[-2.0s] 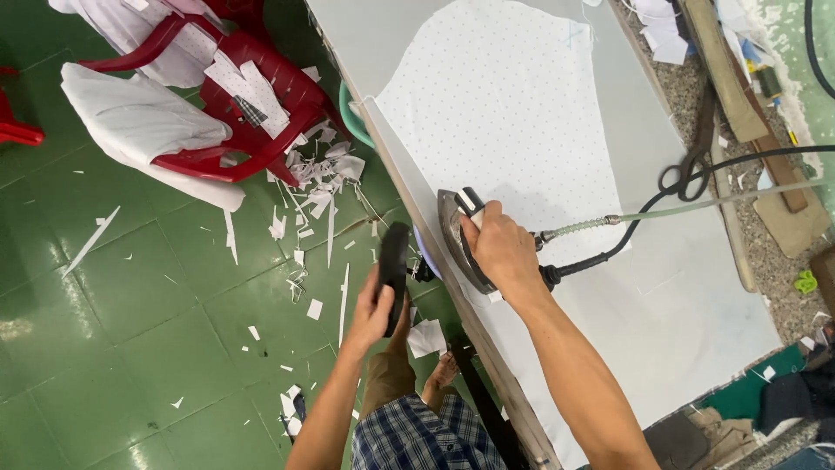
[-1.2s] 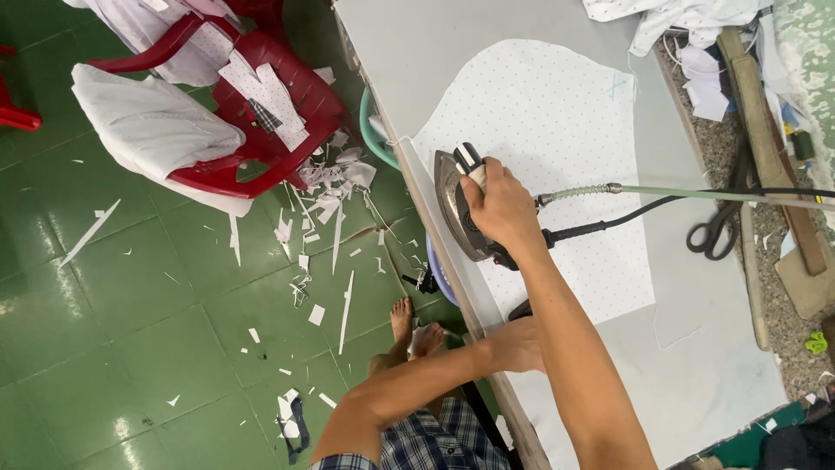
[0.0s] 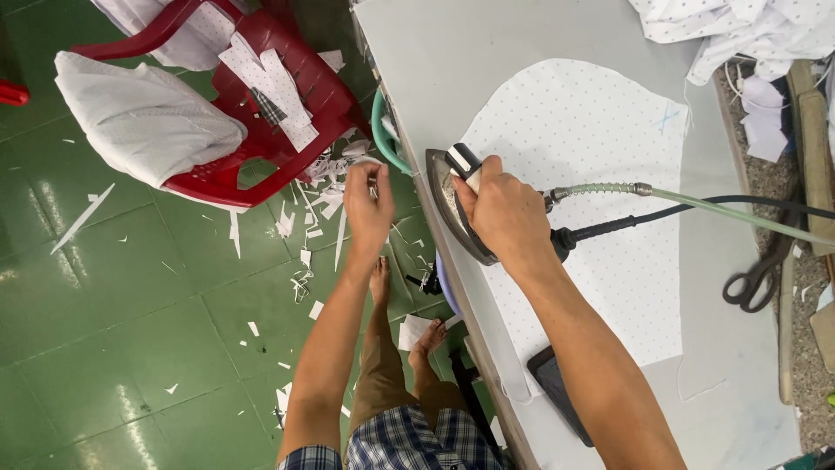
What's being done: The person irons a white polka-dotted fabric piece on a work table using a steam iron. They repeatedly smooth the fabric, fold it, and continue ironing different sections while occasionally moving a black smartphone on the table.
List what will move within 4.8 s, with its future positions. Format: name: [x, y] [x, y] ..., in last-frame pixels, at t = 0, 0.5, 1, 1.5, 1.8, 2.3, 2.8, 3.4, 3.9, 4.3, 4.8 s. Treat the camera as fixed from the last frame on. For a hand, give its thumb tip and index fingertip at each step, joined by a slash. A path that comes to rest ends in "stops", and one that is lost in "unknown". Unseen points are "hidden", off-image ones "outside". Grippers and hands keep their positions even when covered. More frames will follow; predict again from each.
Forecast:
steam iron: [476, 206] [475, 207] [471, 205] [467, 197] [464, 188] [447, 163] [444, 149] [448, 149] [458, 147] [504, 122] [520, 56]
black smartphone: [561, 392] [556, 392] [555, 388] [543, 368] [498, 276] [496, 280] [500, 280] [529, 294] [497, 282] [512, 240] [506, 214]
left hand: [383, 166]/[380, 170] [602, 418]/[594, 413] [606, 411]/[594, 407] [602, 394]/[584, 391] [545, 310]/[525, 311] [540, 315]/[526, 313] [542, 321]/[530, 314] [537, 317]/[539, 309] [524, 313]/[538, 297] [517, 268]/[555, 241] [511, 238]/[544, 208]
right hand: [456, 180]/[488, 187] [454, 176]/[483, 181] [449, 179]/[481, 184] [442, 171]/[473, 173] [438, 165]/[468, 164] [421, 139]/[450, 138] [410, 126]/[445, 122] [411, 131]/[445, 126] [414, 134]/[443, 126] [459, 113]/[492, 108] [472, 37]/[498, 37]

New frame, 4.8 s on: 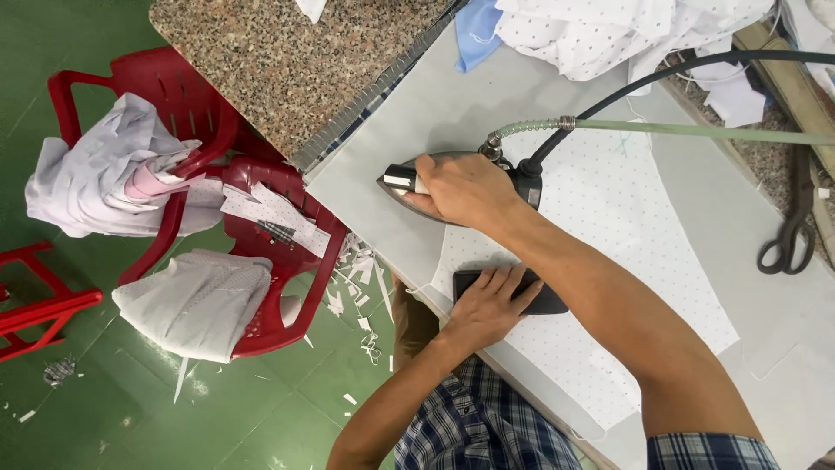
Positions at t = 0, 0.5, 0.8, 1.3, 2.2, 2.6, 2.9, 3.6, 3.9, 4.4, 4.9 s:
steam iron: [457, 187] [591, 143] [650, 249] [512, 220] [469, 273] [465, 278] [466, 279] [466, 280] [465, 279] [518, 331] [578, 390]
black smartphone: [510, 291] [499, 236] [496, 157] [507, 128] [504, 132] [504, 129] [502, 130] [508, 63] [422, 30] [479, 242] [486, 265]
left hand: [524, 311]/[541, 283] [506, 261]/[526, 231] [499, 182]/[526, 149] [529, 111]/[521, 111] [524, 126]/[517, 100] [522, 131]/[527, 111] [517, 140]/[525, 123] [506, 76]/[517, 18] [389, 11]/[451, 30] [483, 259]/[483, 221] [496, 273]/[498, 244]
right hand: [409, 196]/[432, 176] [533, 152]/[577, 132] [618, 235]/[650, 209] [472, 188]/[500, 193] [434, 240]/[465, 257] [428, 249]/[459, 265] [429, 248]/[459, 260] [429, 248]/[458, 260] [427, 248]/[453, 258] [472, 339]/[494, 324] [536, 392]/[562, 381]

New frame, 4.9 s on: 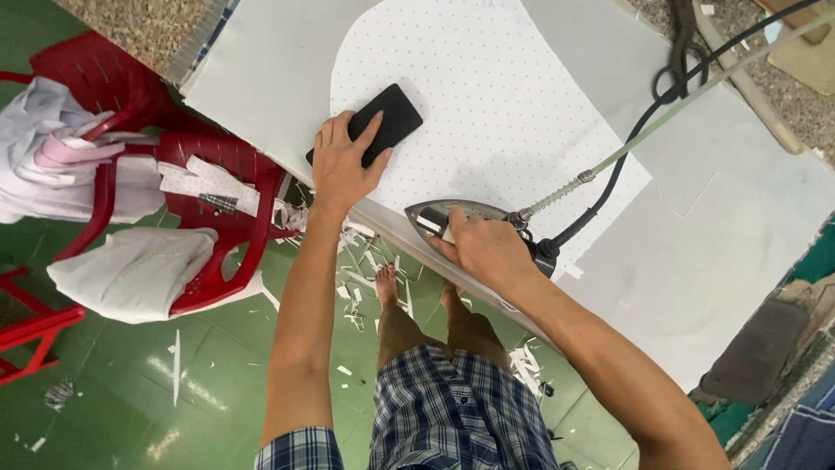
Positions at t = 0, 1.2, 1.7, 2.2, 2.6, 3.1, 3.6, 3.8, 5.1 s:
steam iron: [478, 238] [704, 342] [738, 279] stops
black smartphone: [367, 132] [470, 162] [578, 286] [349, 69] [279, 58] stops
white polka-dotted sleeve piece: [480, 117] [480, 117] [480, 117] [480, 117] [480, 117] [480, 117] [485, 144] [515, 125] [479, 180]
left hand: [389, 148]/[381, 114] [461, 186]/[477, 148] [559, 307]/[595, 296] [365, 91]/[366, 48] [329, 115]/[319, 91] [347, 160]/[324, 149] [362, 138]/[350, 108] [403, 52]/[401, 53] [353, 165]/[348, 148]
right hand: [435, 246]/[463, 234] [716, 319]/[727, 328] [699, 298]/[766, 285] [567, 279]/[598, 269] [518, 285]/[530, 273] [593, 349]/[608, 349] [532, 298]/[534, 291] [585, 249]/[587, 251] [515, 303]/[533, 294]

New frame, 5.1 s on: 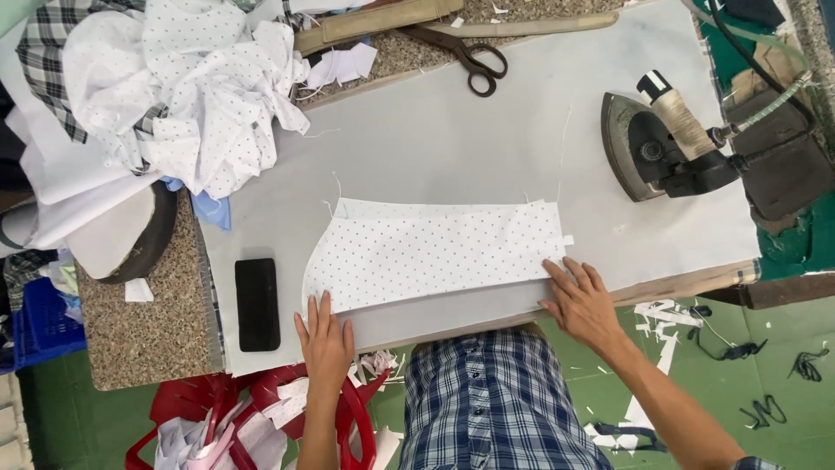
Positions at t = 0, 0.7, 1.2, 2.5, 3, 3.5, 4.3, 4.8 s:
left hand: [347, 322]/[337, 313] [390, 263]/[365, 239] [378, 261]/[357, 241] [419, 243]/[397, 215] [380, 245]/[354, 222] [385, 247]/[358, 222] [403, 253]/[385, 224] [347, 259]/[316, 240]
right hand: [540, 304]/[550, 282] [531, 236]/[539, 214] [502, 255]/[507, 230] [583, 232]/[616, 216] [496, 252]/[508, 222] [494, 256]/[503, 224] [509, 246]/[518, 218] [549, 232]/[566, 210]

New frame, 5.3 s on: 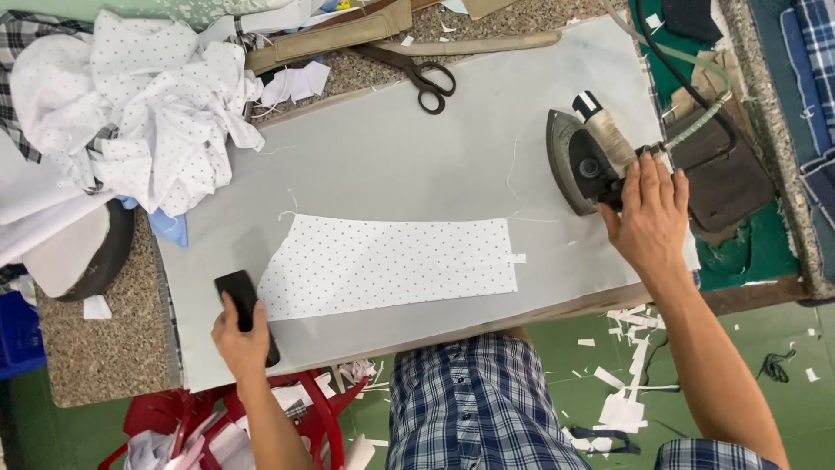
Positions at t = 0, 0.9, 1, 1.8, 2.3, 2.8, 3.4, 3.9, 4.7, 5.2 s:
steam iron: [600, 158] [611, 147] [598, 149] [347, 282] [309, 289] [316, 289] [319, 287] [292, 295] [260, 304] [244, 308]
black smartphone: [247, 317] [510, 246] [510, 246] [510, 246] [510, 246] [510, 246] [422, 274] [380, 287] [358, 299] [354, 299]
left hand: [259, 307]/[224, 293] [455, 270]/[427, 237] [403, 283]/[376, 255] [276, 288]/[257, 268] [214, 337]/[189, 339] [500, 282]/[467, 253] [450, 273]/[432, 251] [399, 293]/[393, 266] [400, 308]/[375, 269] [401, 307]/[377, 270]
right hand: [600, 202]/[633, 163] [590, 124]/[608, 122] [572, 142]/[599, 96] [314, 315]/[319, 283] [267, 322]/[276, 290] [269, 313]/[283, 291] [276, 311]/[290, 287] [251, 321]/[261, 297] [220, 333]/[225, 309] [200, 338]/[207, 315]

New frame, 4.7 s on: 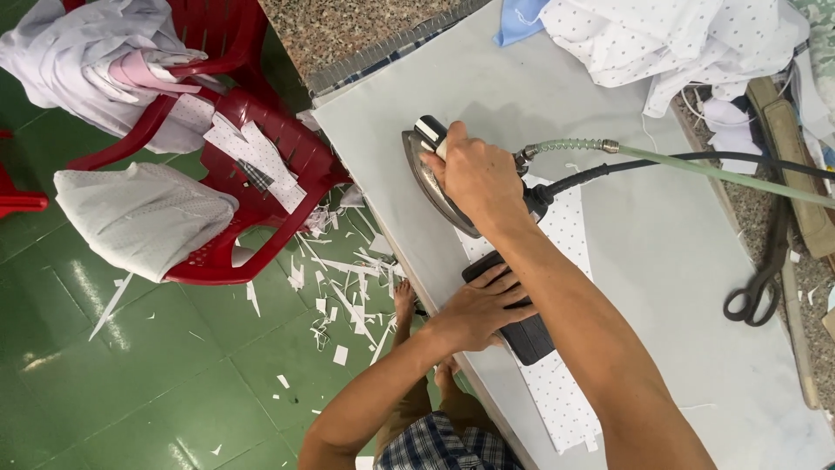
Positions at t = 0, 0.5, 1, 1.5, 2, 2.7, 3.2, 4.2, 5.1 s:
steam iron: [459, 180] [451, 161] [447, 154] [556, 146] [524, 277] [539, 375] [564, 435] [585, 469] [581, 427]
black smartphone: [511, 308] [512, 305] [512, 305] [474, 216] [473, 182] [497, 341] [497, 341] [497, 341] [462, 149]
left hand: [501, 345]/[542, 309] [502, 346]/[540, 310] [499, 334]/[540, 308] [469, 250]/[485, 212] [452, 191]/[454, 154] outside/[603, 442] outside/[611, 458] outside [449, 150]/[447, 105]
right hand: [427, 157]/[458, 152] [417, 135]/[446, 131] [411, 126]/[442, 124] [497, 148]/[543, 118] [489, 268]/[511, 252] [514, 354]/[538, 348] [544, 414]/[563, 411] [554, 454]/[573, 441] [539, 423]/[555, 407]

